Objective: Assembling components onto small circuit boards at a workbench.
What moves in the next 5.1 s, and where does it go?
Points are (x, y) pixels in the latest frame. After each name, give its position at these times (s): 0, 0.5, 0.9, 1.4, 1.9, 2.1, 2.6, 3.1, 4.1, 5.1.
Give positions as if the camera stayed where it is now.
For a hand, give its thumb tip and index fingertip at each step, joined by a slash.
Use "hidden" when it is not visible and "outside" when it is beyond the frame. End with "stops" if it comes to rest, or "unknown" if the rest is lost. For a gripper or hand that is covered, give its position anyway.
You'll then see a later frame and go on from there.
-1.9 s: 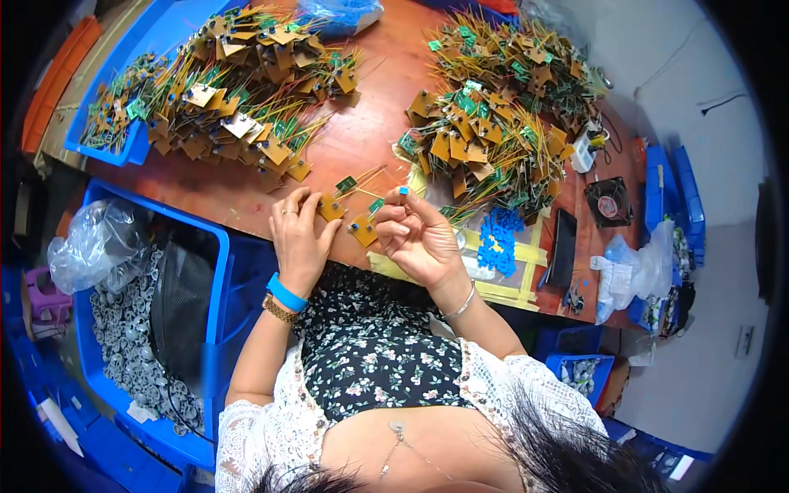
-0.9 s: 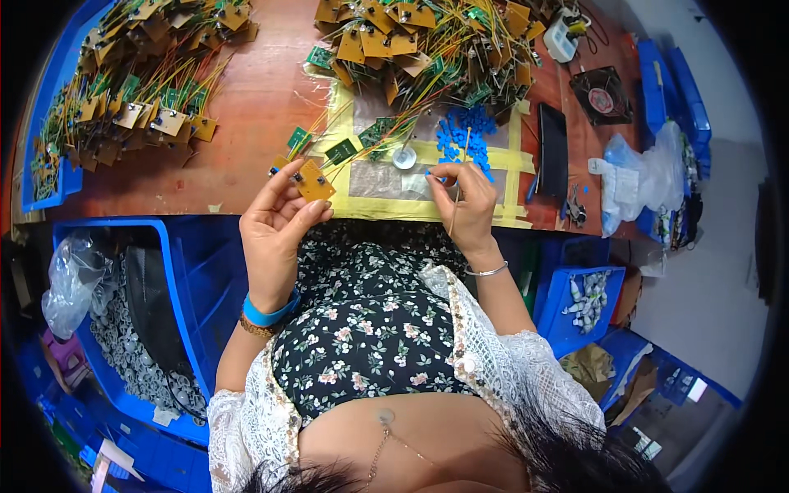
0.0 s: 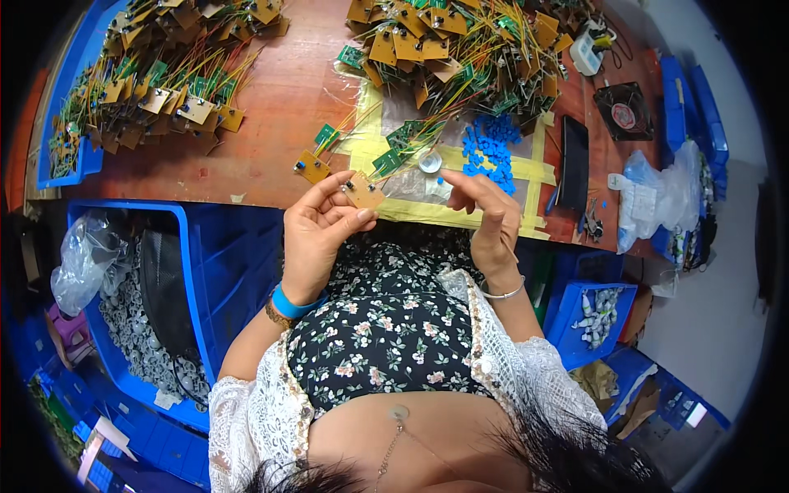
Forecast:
brown circuit board with wires: (362, 192) (364, 196) (367, 192) (377, 194) (378, 195) (379, 197) (368, 187) (382, 196) (381, 202) (300, 147)
thin wooden stick: (496, 228) (495, 215) (494, 206) (433, 215) (422, 225) (450, 225) (462, 210) (430, 204) (423, 201) (478, 201)
small blue plastic cap: (440, 180) (440, 180) (440, 180) (440, 180) (440, 180) (440, 180) (439, 181) (388, 191) (377, 188) hidden
left hand: (366, 209)/(357, 172) (368, 213)/(355, 175) (370, 209)/(358, 173) (379, 212)/(368, 173) (378, 213)/(367, 174) (379, 216)/(369, 175) (371, 207)/(355, 167) (390, 215)/(382, 174) (389, 218)/(382, 175) (324, 162)/(324, 137)
right hand: (481, 199)/(452, 182) (458, 171)/(441, 180) (510, 178)/(458, 191) (446, 195)/(401, 211) (399, 215)/(390, 215) (431, 204)/(412, 215) (444, 189)/(453, 178) (402, 198)/(404, 193) (393, 195)/(399, 186) (448, 182)/(451, 175)

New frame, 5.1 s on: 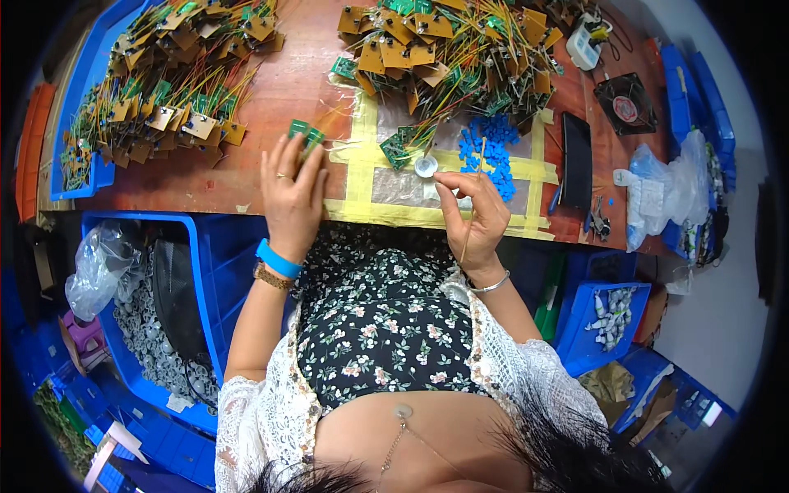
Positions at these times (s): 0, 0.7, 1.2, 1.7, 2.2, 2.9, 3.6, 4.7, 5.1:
brown circuit board with wires: (398, 145) (338, 145) (303, 166) (366, 174) (382, 177) (384, 178) (377, 178) (387, 196) (389, 197)
thin wooden stick: (473, 203) (485, 217) (466, 205) (478, 180) (434, 189) (429, 208) (479, 171) (424, 200) (423, 198)
left hand: (324, 171)/(323, 147) (334, 160)/(328, 129) (283, 166)/(282, 150) (362, 188)/(350, 156) (378, 190)/(371, 163) (378, 192)/(372, 164) (371, 193)/(362, 162) (385, 203)/(383, 173) (387, 203)/(389, 175)
right hand: (443, 186)/(446, 178) (478, 188)/(446, 181) (454, 173)/(439, 180) (511, 160)/(468, 173) (458, 163)/(412, 181) (412, 195)/(403, 196) (463, 160)/(470, 151) (402, 191)/(399, 180) (400, 190)/(400, 183)

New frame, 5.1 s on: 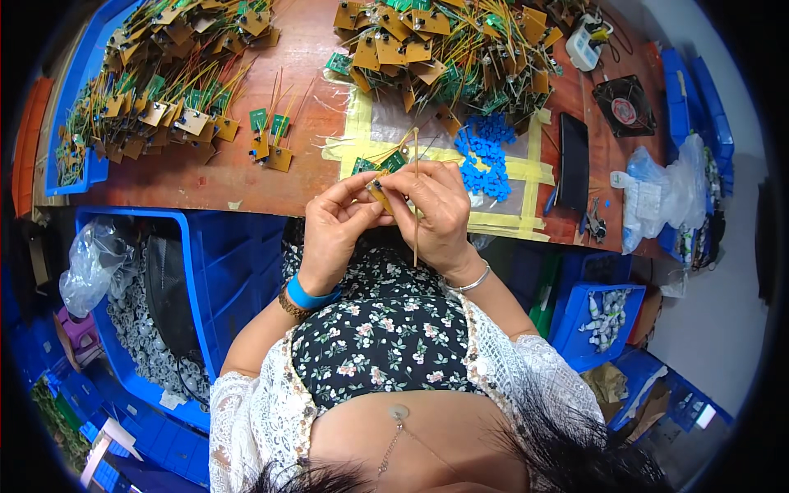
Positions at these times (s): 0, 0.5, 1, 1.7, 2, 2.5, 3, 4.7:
brown circuit board with wires: (381, 196) (302, 158) (256, 145) stops
brown circuit board with wires: (393, 161) (393, 161) (393, 161) (350, 180) (377, 182) (386, 188) (384, 185) (392, 200)
thin wooden stick: (415, 197) (441, 197) (475, 217) (473, 201) (445, 208) (434, 213) (504, 238) (428, 212)
small blue plastic cap: (377, 184) (311, 165) (244, 149) stops
left hand: (379, 202)/(381, 173) (286, 157)/(289, 140) (342, 189)/(364, 160) (340, 170)/(343, 157) (371, 189)/(369, 161) (383, 198)/(378, 166) (380, 199)/(377, 166) (391, 207)/(390, 174)
right hand: (393, 189)/(392, 181) (403, 188)/(404, 177) (466, 183)/(435, 170) (469, 172)/(439, 182) (471, 187)/(419, 195) (436, 192)/(404, 195) (475, 198)/(449, 188) (407, 197)/(409, 184)

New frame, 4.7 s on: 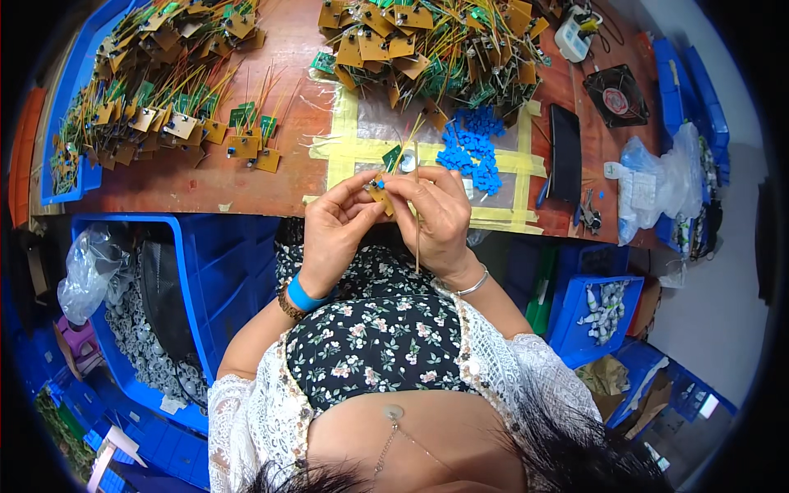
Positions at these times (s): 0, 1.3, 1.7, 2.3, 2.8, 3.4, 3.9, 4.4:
brown circuit board with wires: (381, 196) (250, 140) (242, 142) stops
brown circuit board with wires: hidden hidden hidden (342, 174) (343, 177) (376, 183) (377, 183) (370, 182)
thin wooden stick: (417, 207) (456, 192) (449, 149) (475, 210) (454, 191) (429, 203) (421, 211) (463, 161)
small blue plastic cap: (380, 185) hidden (230, 143) stops
left hand: (380, 203)/(378, 171) (243, 140)/(243, 124) (330, 149)/(330, 124) (333, 168)/(337, 148) (336, 175)/(334, 152) (374, 198)/(369, 163) (375, 200)/(370, 163) (368, 198)/(361, 161)
right hand: (396, 193)/(396, 180) (424, 177)/(428, 165) (441, 121)/(454, 115) (455, 170)/(431, 162) (433, 165)/(421, 173) (443, 183)/(398, 193) (403, 199)/(392, 200) (446, 162)/(447, 153)

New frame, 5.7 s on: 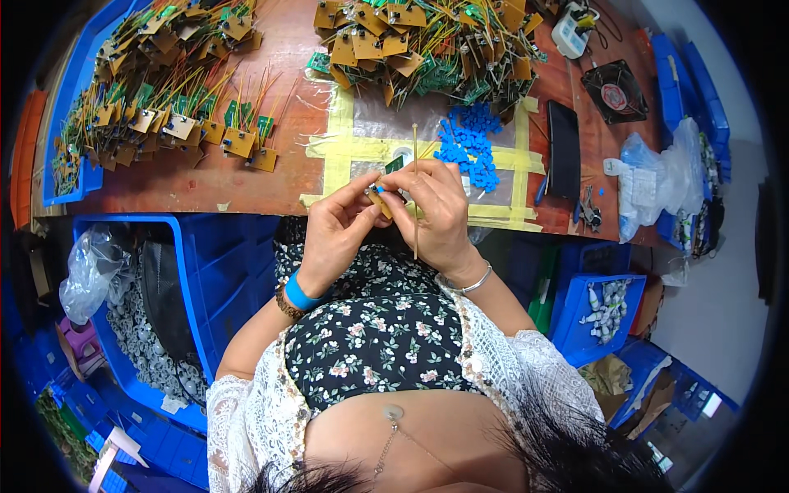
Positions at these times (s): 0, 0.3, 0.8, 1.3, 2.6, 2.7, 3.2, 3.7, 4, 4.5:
brown circuit board with wires: (381, 201) (381, 201) (383, 205) (379, 208) (228, 146) stops
thin wooden stick: (415, 192) (416, 194) (416, 198) (413, 202) (456, 189) (456, 186) (471, 172) (468, 170) (465, 176) (466, 179)
right hand: (392, 193)/(392, 180) (393, 194)/(393, 183) (392, 196)/(393, 184) (391, 200)/(390, 187) (425, 180)/(424, 167) (430, 179)/(430, 167) (441, 166)/(447, 149) (443, 170)/(452, 153) stops

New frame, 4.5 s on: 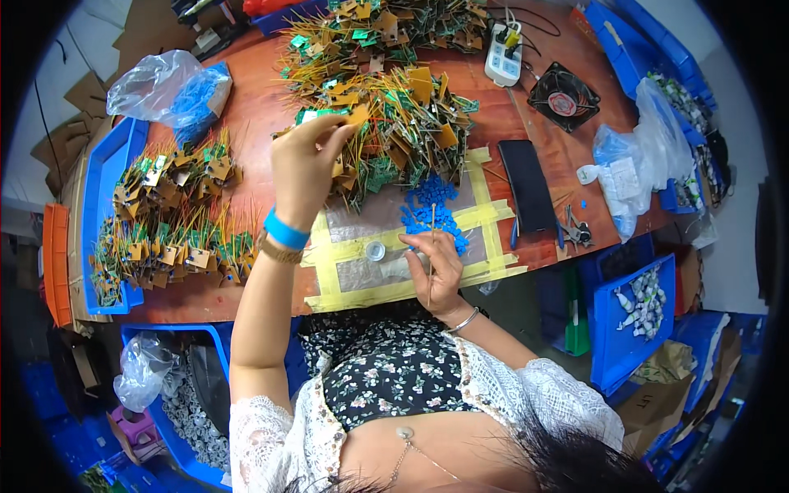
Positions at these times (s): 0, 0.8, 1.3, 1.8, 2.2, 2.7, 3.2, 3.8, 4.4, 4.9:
brown circuit board with wires: (355, 117) (269, 257) (305, 272) (337, 274) (339, 274) (304, 266) (311, 268) (315, 269) (356, 277) (353, 279)
thin wooden stick: (432, 253) (427, 270) (428, 262) (389, 283) (373, 282) (426, 248) (431, 240) (417, 234) (389, 273) (389, 278)
left hand: (348, 132)/(342, 121) (260, 258)/(255, 241) (310, 277)/(302, 260) (338, 285)/(327, 261) (343, 287)/(330, 261) (313, 276)/(298, 255) (317, 276)/(302, 256) (322, 278)/(306, 253) (364, 285)/(358, 256) unknown
right hand: (413, 252)/(410, 239) (405, 249)/(396, 257) (412, 242)/(399, 258) (387, 263)/(361, 281) (370, 268)/(353, 280) (408, 245)/(402, 234) (417, 236)/(410, 226) (403, 237)/(401, 227) (367, 275)/(361, 265) (369, 276)/(362, 266)

